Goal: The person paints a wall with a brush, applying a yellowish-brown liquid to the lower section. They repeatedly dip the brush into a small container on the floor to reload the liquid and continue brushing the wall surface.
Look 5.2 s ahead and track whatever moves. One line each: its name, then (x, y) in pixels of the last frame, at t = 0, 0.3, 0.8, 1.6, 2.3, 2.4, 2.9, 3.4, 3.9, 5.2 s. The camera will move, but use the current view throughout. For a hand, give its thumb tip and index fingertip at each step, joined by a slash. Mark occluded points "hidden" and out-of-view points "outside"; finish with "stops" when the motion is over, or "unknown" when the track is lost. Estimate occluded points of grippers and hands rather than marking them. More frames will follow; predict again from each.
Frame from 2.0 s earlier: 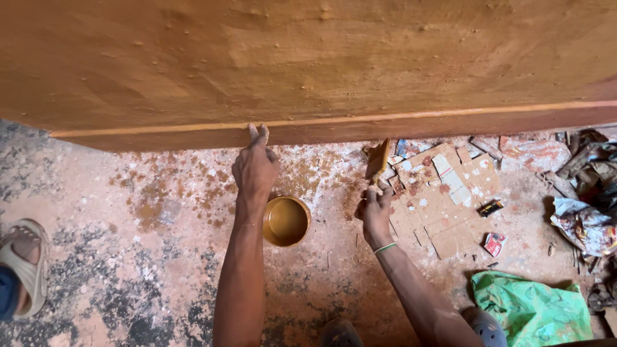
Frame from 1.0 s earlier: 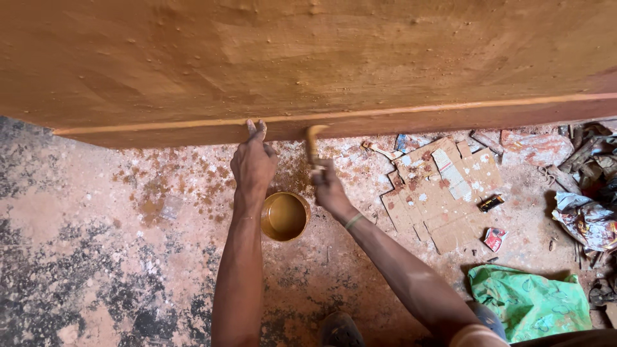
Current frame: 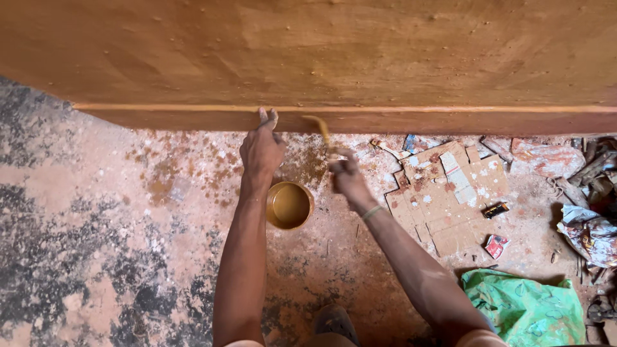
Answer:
paint-covered flat paintbrush: (327, 141) (365, 152) (285, 214) (403, 139) (432, 147) (407, 154) (550, 147) (554, 143) (484, 130) outside
left hand: (277, 138)/(271, 114) (276, 141)/(268, 112) (204, 219)/(192, 197) (269, 184)/(257, 153) (420, 89)/(409, 25) (408, 92)/(383, 32) (394, 91)/(354, 32) (389, 91)/(356, 31) (387, 90)/(357, 31) (383, 87)/(360, 27)
right hand: (332, 169)/(330, 151) (365, 181)/(366, 167) (306, 223)/(297, 219) (425, 178)/(420, 162) (436, 186)/(431, 179) (420, 187)/(415, 176) (537, 175)/(535, 174) (547, 170)/(546, 163) (493, 174)/(485, 164) (602, 149)/(600, 143)

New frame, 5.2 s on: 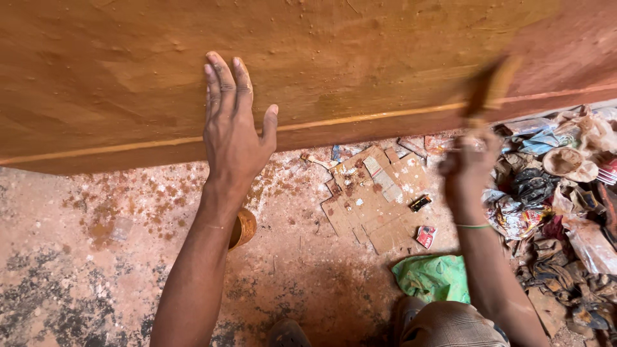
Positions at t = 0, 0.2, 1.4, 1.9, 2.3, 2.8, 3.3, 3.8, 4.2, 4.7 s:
paint-covered flat paintbrush: (484, 101) (368, 121) (327, 145) (312, 153) (361, 130) (368, 157) (405, 114) (460, 146) (345, 154) (480, 139)
right hand: (466, 136)/(467, 131) (373, 168)/(371, 153) (339, 179)/(334, 151) (326, 187)/(320, 161) (375, 176)/(374, 146) (374, 181)/(378, 163) (411, 168)/(418, 138) (444, 175)/(457, 163) (361, 187)/(356, 169) (461, 158)/(468, 150)

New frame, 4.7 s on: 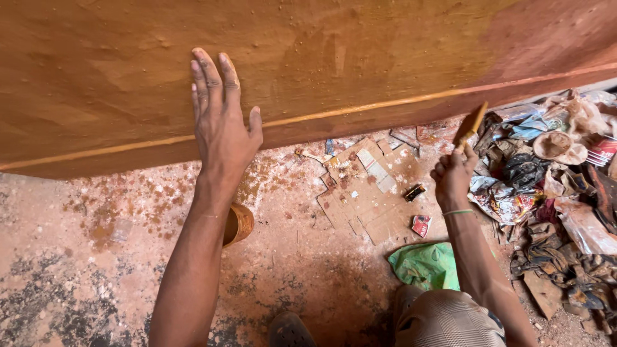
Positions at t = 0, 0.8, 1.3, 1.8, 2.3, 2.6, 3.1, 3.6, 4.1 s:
paint-covered flat paintbrush: (468, 131) (456, 141) (391, 141) (384, 136) (462, 132) (349, 146) (413, 135) (350, 145) (331, 144)
left hand: (254, 108)/(219, 57) (256, 108)/(219, 57) (255, 107)/(220, 56) (259, 107)/(223, 56) (261, 107)/(226, 56) (258, 105)/(224, 55) (264, 113)/(221, 68) (254, 171)/(229, 137) (256, 167)/(227, 135)
right hand: (450, 150)/(457, 142) (443, 154)/(444, 153) (391, 167)/(394, 148) (380, 167)/(384, 154) (444, 150)/(452, 145) (359, 176)/(358, 157) (395, 160)/(404, 146) (348, 173)/(353, 159) (324, 178)/(329, 163)

